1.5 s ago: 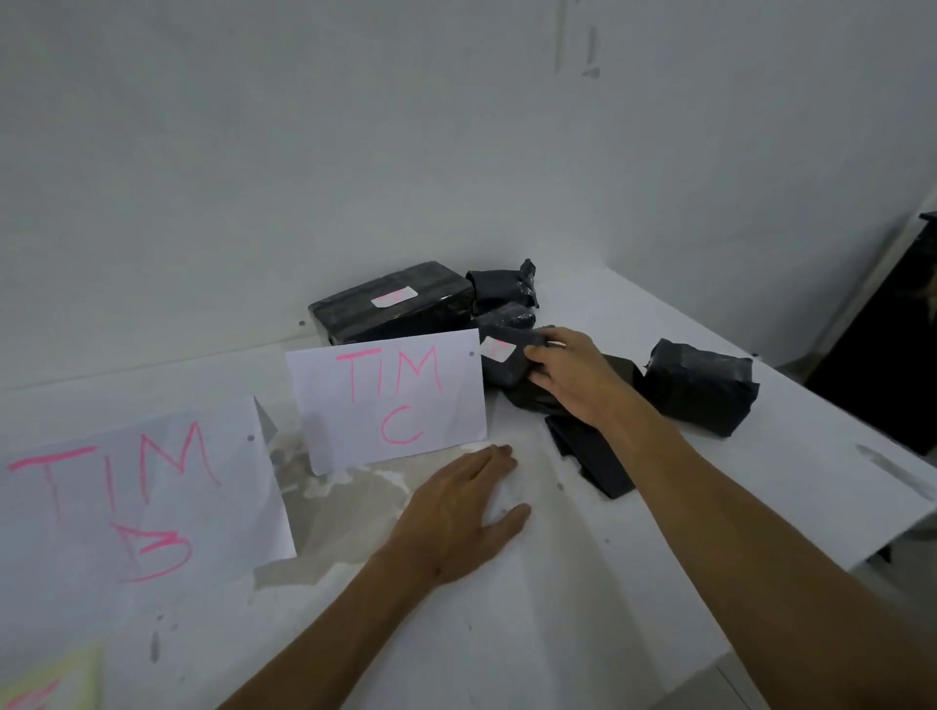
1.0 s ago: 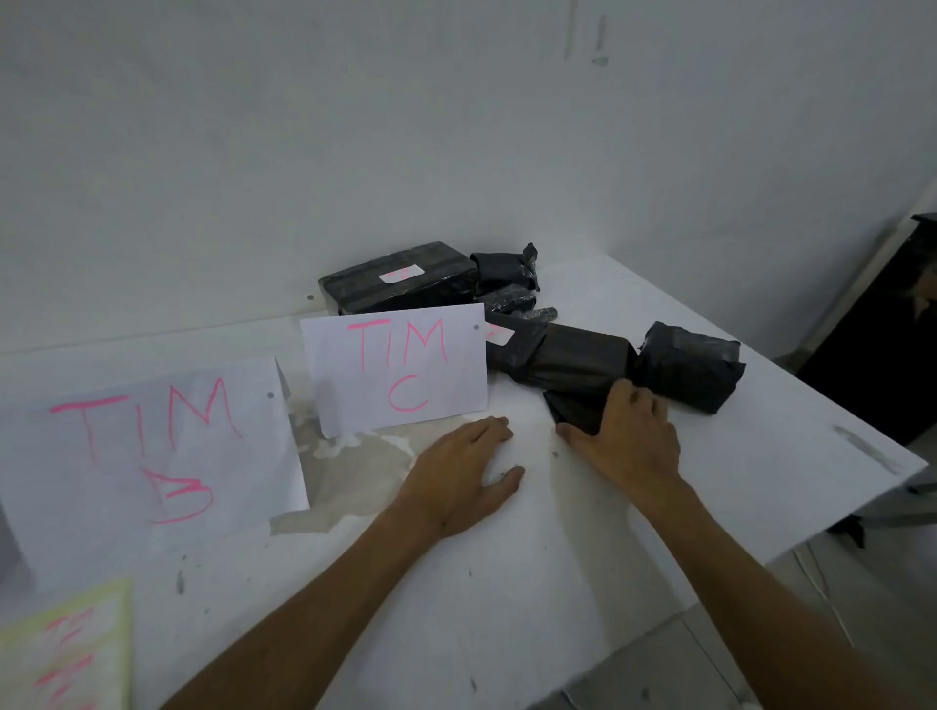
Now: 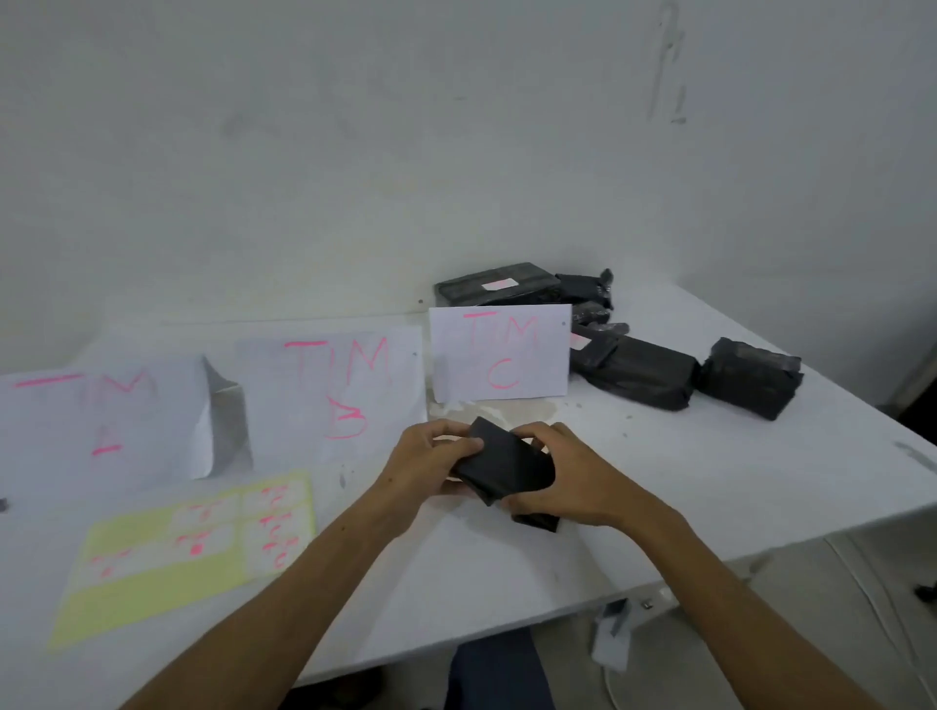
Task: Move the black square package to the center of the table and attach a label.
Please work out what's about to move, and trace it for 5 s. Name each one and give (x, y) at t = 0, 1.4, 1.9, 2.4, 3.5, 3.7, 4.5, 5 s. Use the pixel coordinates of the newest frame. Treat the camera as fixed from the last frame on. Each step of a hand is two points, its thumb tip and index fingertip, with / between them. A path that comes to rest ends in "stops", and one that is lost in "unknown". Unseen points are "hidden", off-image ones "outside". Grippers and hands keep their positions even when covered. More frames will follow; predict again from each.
flat black package: (505, 467) (352, 538) (352, 538) (352, 538) (352, 538) (352, 538) (351, 539) (361, 544)
white TIM B sticker label: (193, 543) (159, 553) (154, 554) (175, 546) (343, 521) (343, 528) (339, 532) (351, 540)
yellow sticker backing sheet: (187, 553) (237, 551) (231, 555) (204, 550) stops
left hand: (478, 443)/(480, 439) (141, 572)/(143, 543) (147, 570)/(152, 541) (164, 548)/(163, 548) (329, 513)/(329, 513) (329, 518)/(333, 515) (312, 523)/(319, 511) (359, 527)/(328, 513)
right hand: (501, 500)/(511, 433) (177, 544)/(169, 531) (173, 542)/(164, 531) (211, 504)/(180, 518) (367, 502)/(373, 502) (360, 518)/(375, 511) (376, 517)/(380, 505) (369, 524)/(390, 494)

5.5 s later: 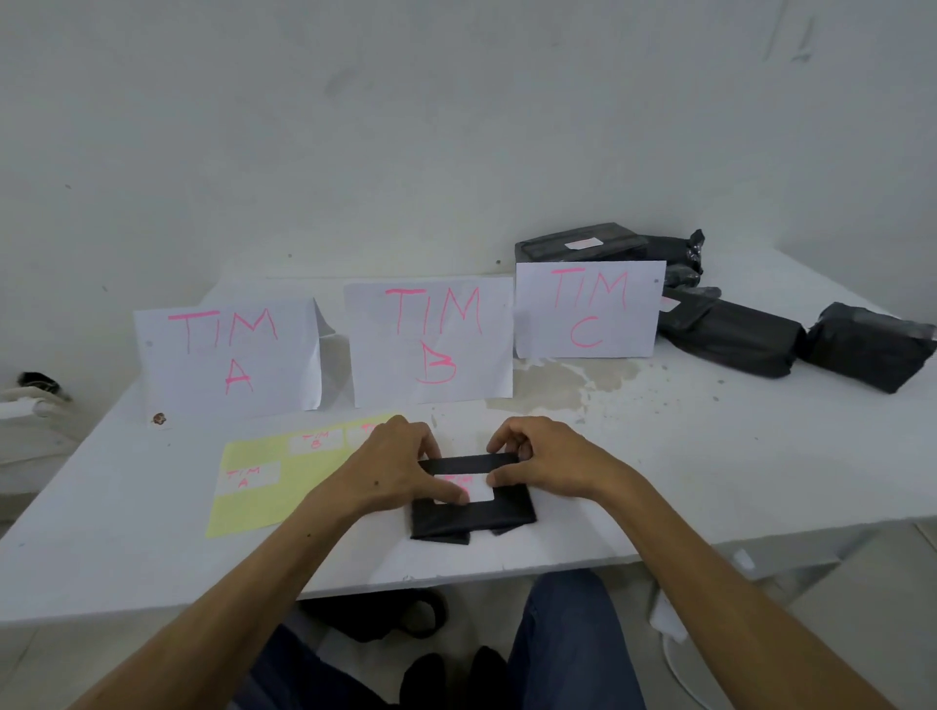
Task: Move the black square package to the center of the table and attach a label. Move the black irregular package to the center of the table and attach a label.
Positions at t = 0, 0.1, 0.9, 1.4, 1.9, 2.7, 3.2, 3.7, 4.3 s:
flat black package: (471, 496) (473, 501) (701, 393) (709, 287) (713, 369) stops
black rectangular box package: (735, 337) (735, 337) (735, 337) (735, 337) (727, 323) (759, 418) (747, 450) (603, 410) (512, 454)
white TIM B sticker label: (464, 487) (465, 492) (711, 380) (713, 275) (717, 363) stops
left hand: (468, 494)/(436, 459) (471, 494)/(442, 465) (629, 398)/(624, 405) (685, 411)/(683, 378) (683, 410)/(681, 380) (666, 404)/(675, 376) (661, 388)/(650, 410) (576, 362)/(552, 363) (347, 434)/(342, 430)
right hand: (486, 476)/(490, 450) (489, 481)/(494, 461) (732, 395)/(727, 398) (716, 299)/(717, 289) (704, 355)/(756, 308) (722, 423)/(773, 396) (764, 488)/(756, 405) (626, 460)/(614, 366) (485, 490)/(473, 392)

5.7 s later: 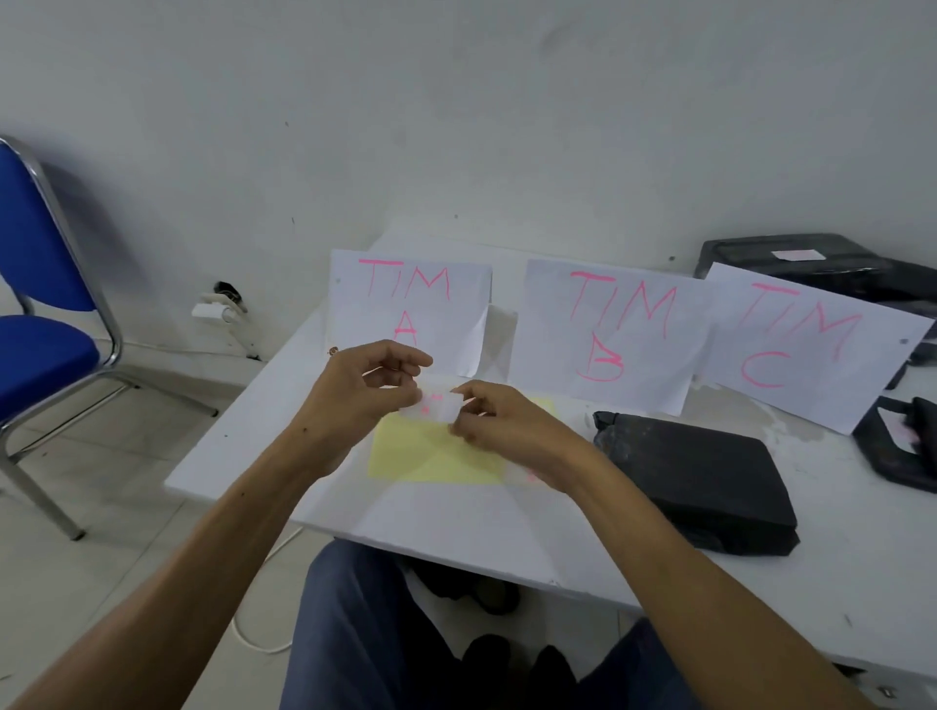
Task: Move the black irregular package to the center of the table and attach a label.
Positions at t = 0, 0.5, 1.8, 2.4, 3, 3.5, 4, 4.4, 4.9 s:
black rectangular box package: (697, 482) (697, 482) (692, 488) (702, 490) (935, 508) outside outside stops
white TIM A sticker label: (433, 403) (529, 386) (686, 461) (705, 470) (931, 484) outside outside stops
left hand: (414, 398)/(428, 370) (516, 382)/(515, 356) (667, 444)/(659, 444) (676, 431)/(635, 398) (919, 393)/(846, 340) (902, 538)/(893, 507) (919, 536)/(911, 492) (929, 537)/(914, 501) (930, 531)/(911, 491)
right hand: (456, 423)/(441, 407) (547, 377)/(542, 379) (726, 465)/(741, 433) (723, 548)/(760, 440) outside/(933, 488) outside outside outside outside

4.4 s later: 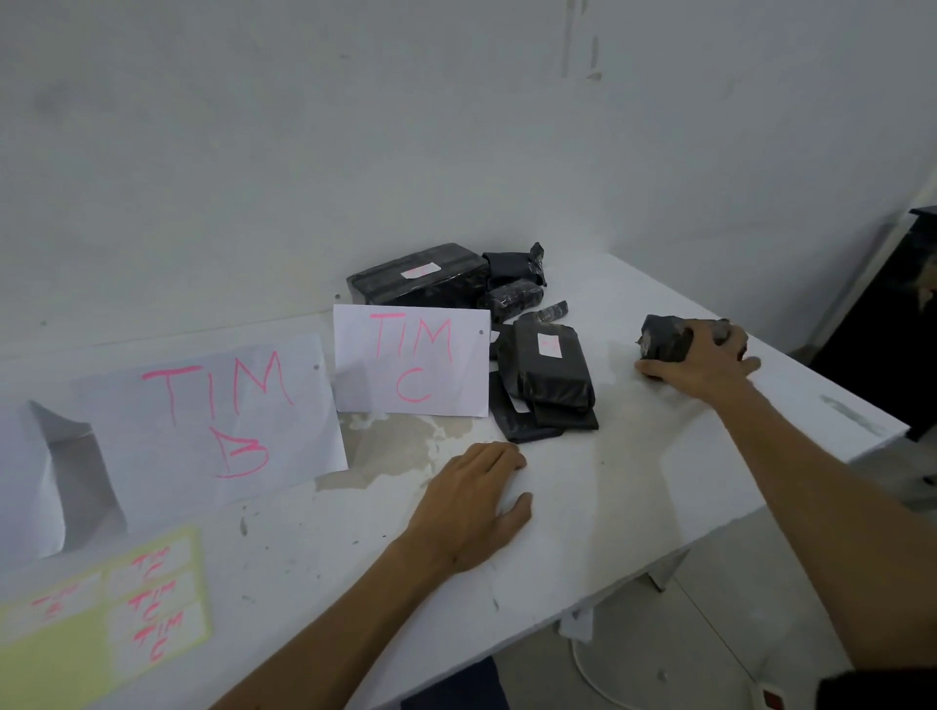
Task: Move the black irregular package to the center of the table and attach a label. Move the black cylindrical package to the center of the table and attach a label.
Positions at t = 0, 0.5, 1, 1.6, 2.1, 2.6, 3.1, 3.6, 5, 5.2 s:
chunky black taped package: (682, 340) (664, 353) (569, 352) (349, 446) (219, 542) (309, 522) (285, 541) stops
left hand: (529, 489)/(523, 459) (534, 481)/(520, 451) (531, 420)/(513, 385) (350, 494)/(327, 413) (189, 541)/(210, 527) (185, 642)/(203, 600) (184, 640)/(204, 590) (157, 658)/(157, 626) (113, 679)/(86, 667) (120, 688)/(86, 659)
right hand: (635, 369)/(683, 329) (629, 365)/(673, 343) (583, 368)/(621, 330) (395, 407)/(344, 441) (236, 467)/(247, 474) (316, 475)/(334, 476) (206, 566)/(202, 561) (173, 629)/(169, 597) (130, 657)/(167, 616) (143, 658)/(166, 624)

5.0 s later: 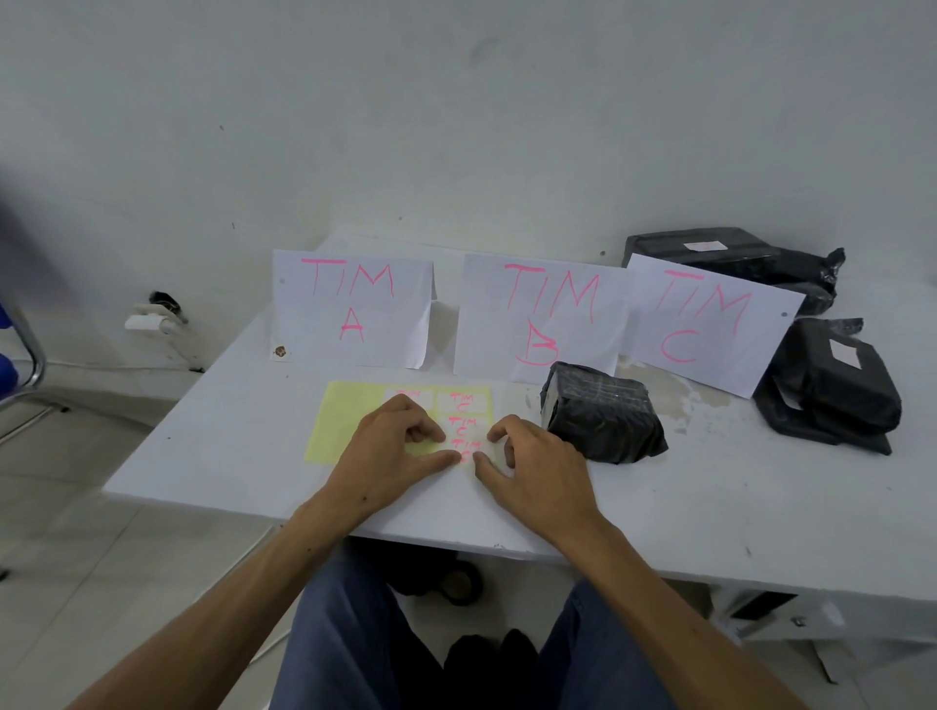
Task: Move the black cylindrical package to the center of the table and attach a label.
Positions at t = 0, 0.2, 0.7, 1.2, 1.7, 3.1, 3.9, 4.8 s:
white TIM C sticker label: (464, 448) (464, 448) (464, 448) (464, 448) (464, 448) (451, 436) (460, 413) (622, 370)
left hand: (456, 457)/(441, 442) (461, 464)/(440, 437) (503, 462)/(455, 425) (477, 444)/(455, 421) (472, 470)/(450, 410) (450, 419)/(449, 434) (457, 396)/(454, 412) (606, 374)/(615, 358)
right hand: (475, 447)/(491, 435) (479, 452)/(490, 439) (510, 455)/(508, 446) (504, 458)/(504, 454) (493, 443)/(487, 445) (473, 438)/(472, 423) (459, 425)/(459, 403) (651, 353)/(656, 360)

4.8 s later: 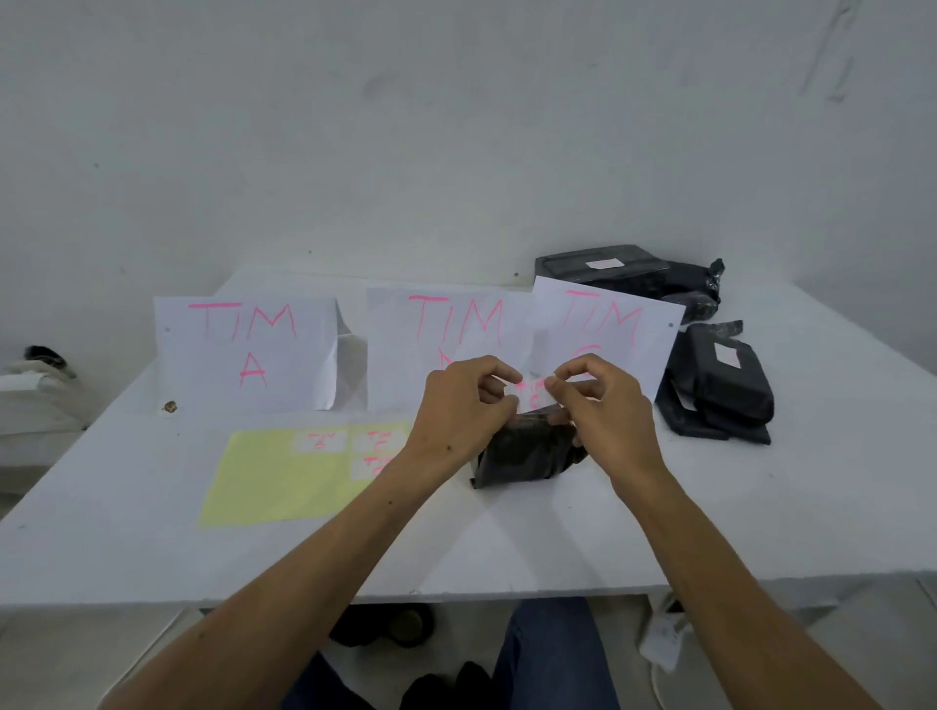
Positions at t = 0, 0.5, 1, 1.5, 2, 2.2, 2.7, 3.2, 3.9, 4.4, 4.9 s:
chunky black taped package: (527, 449) (527, 449) (525, 438) (529, 457) (526, 457) (526, 457) (530, 455) (533, 452) (610, 439) (832, 430) (803, 397)
white TIM C sticker label: (531, 391) (527, 418) (544, 427) (540, 427) (525, 416) (528, 423) (527, 430) (532, 427) (611, 426) (863, 411) (811, 376)
left hand: (510, 399)/(518, 383) (526, 433)/(517, 402) (515, 460)/(513, 390) (509, 414)/(498, 418) (503, 409)/(505, 424) (507, 414)/(502, 428) (510, 420)/(495, 405) (515, 424)/(508, 416) (577, 414)/(577, 370) (685, 447)/(679, 429) (720, 450)/(696, 386)
right hand: (550, 375)/(555, 382) (545, 410)/(552, 412) (557, 413)/(556, 420) (538, 408)/(549, 422) (541, 398)/(549, 418) (539, 406)/(549, 421) (537, 415)/(583, 396) (568, 415)/(560, 415) (628, 429)/(620, 422) (868, 427)/(841, 447) (836, 375)/(860, 409)

